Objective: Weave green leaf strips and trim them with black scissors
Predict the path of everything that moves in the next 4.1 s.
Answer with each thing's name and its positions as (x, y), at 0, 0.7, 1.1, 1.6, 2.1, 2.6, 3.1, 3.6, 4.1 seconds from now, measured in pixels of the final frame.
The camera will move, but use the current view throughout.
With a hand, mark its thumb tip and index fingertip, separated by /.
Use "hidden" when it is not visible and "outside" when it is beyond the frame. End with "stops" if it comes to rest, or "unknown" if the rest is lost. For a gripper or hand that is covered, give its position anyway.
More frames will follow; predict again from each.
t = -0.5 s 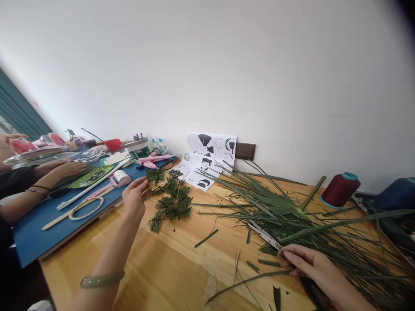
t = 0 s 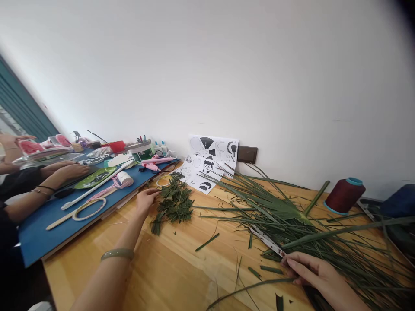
black-handled scissors: (289, 259) (290, 262) (290, 262) (289, 262) (293, 265) stops
small woven leaf piece: (165, 186) (175, 197) hidden hidden hidden hidden hidden hidden hidden
right hand: (285, 260)/(281, 267) (287, 261)/(284, 272) (286, 261)/(284, 273) (287, 261)/(285, 273) (300, 254)/(291, 257) (303, 257)/(306, 233) (312, 260)/(306, 234) (322, 263)/(323, 253) (338, 293)/(326, 276)

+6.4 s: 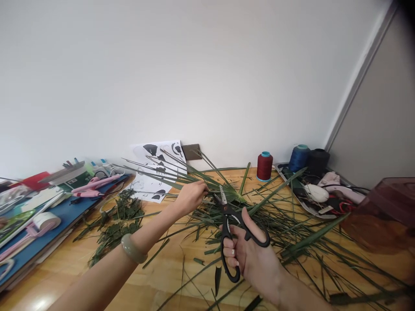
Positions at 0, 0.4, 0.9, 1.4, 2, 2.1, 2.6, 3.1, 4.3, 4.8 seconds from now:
black-handled scissors: (231, 220) (233, 213) (234, 218) (234, 212) (231, 241) (246, 227) (263, 215) (286, 200) (263, 198) (248, 228)
long green leaf strip: hidden (190, 178) (190, 175) (120, 110) (220, 194) (237, 196) (232, 219) (250, 213) (212, 198) (229, 216)
green palm frond: (217, 192) (225, 191) (225, 193) (215, 208) stops
left hand: (207, 192)/(207, 193) (213, 195)/(213, 196) (214, 194)/(215, 195) (117, 101)/(119, 98) (202, 256)/(214, 257) (202, 280)/(214, 282) outside unknown
right hand: (245, 210)/(227, 230) (238, 209)/(233, 225) (232, 218)/(235, 227) (238, 208)/(230, 222) (233, 248)/(226, 264) (232, 260)/(227, 250) (234, 274)/(242, 235) (261, 240)/(266, 212) (241, 259)/(242, 222) (238, 271)/(237, 250)

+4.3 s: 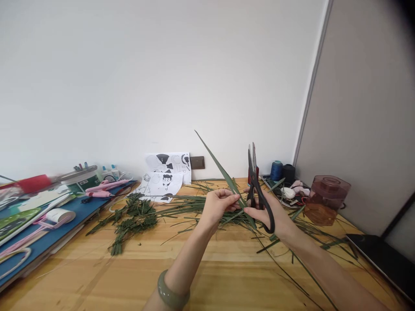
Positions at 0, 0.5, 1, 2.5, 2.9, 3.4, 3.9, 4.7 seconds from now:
black-handled scissors: (255, 183) (247, 209) (263, 223) (256, 238) (257, 237) (259, 195) (281, 178) (266, 181)
long green leaf strip: (228, 179) (235, 195) (219, 188) (212, 189) (213, 190) (253, 222) (247, 239) (245, 240)
left hand: (242, 196)/(238, 199) (241, 211)/(239, 211) (230, 208)/(226, 206) (226, 199)/(221, 199) (228, 201)/(223, 204) (253, 241)/(250, 237) (232, 267)/(231, 263) (247, 189)/(249, 193)
right hand: (246, 208)/(245, 192) (243, 226)/(241, 216) (259, 231)/(256, 221) (260, 256)/(249, 240) (260, 253)/(250, 238) (252, 210)/(253, 203) (269, 189)/(269, 186) (254, 190)/(252, 186)

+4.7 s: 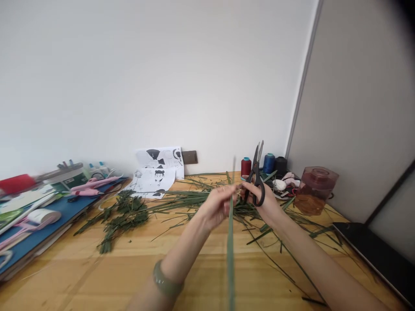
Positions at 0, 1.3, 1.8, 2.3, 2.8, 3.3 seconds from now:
black-handled scissors: (255, 174) hidden (215, 227) (244, 205) (234, 223) (239, 219)
long green leaf strip: (231, 233) (161, 136) (144, 164) (203, 216) (200, 216) (192, 208)
left hand: (234, 182)/(236, 186) (179, 137)/(192, 137) (139, 158)/(154, 158) (185, 197)/(187, 201) (193, 203)/(190, 201) (217, 224)/(215, 222)

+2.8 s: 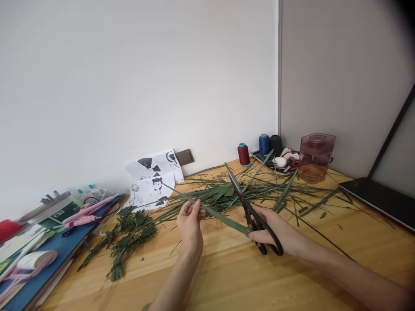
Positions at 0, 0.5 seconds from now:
long green leaf strip: (211, 212) (200, 205)
left hand: (200, 200)/(196, 199) (230, 215)/(227, 214)
right hand: (250, 234)/(250, 223) (246, 225)/(247, 216)

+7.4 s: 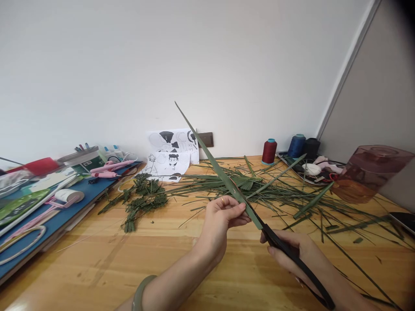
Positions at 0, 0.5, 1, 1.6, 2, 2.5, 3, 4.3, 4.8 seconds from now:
long green leaf strip: (222, 175) (224, 180) (224, 182) (232, 189) (238, 196) (237, 200) (248, 212) (254, 222) (255, 227)
left hand: (248, 204)/(243, 212) (230, 187)/(228, 191) (232, 189)/(230, 193) (238, 195)/(237, 199) (245, 200)/(242, 205) (226, 183)/(226, 186) (239, 197)/(234, 201) (234, 190)/(233, 195) (238, 194)/(234, 199)
right hand: (267, 248)/(265, 252) (269, 252)/(262, 251) (268, 249)/(262, 250) (268, 250)/(266, 255) (273, 257)/(265, 254) (273, 254)/(259, 242) (266, 242)/(266, 237) (272, 247)/(274, 242) unknown

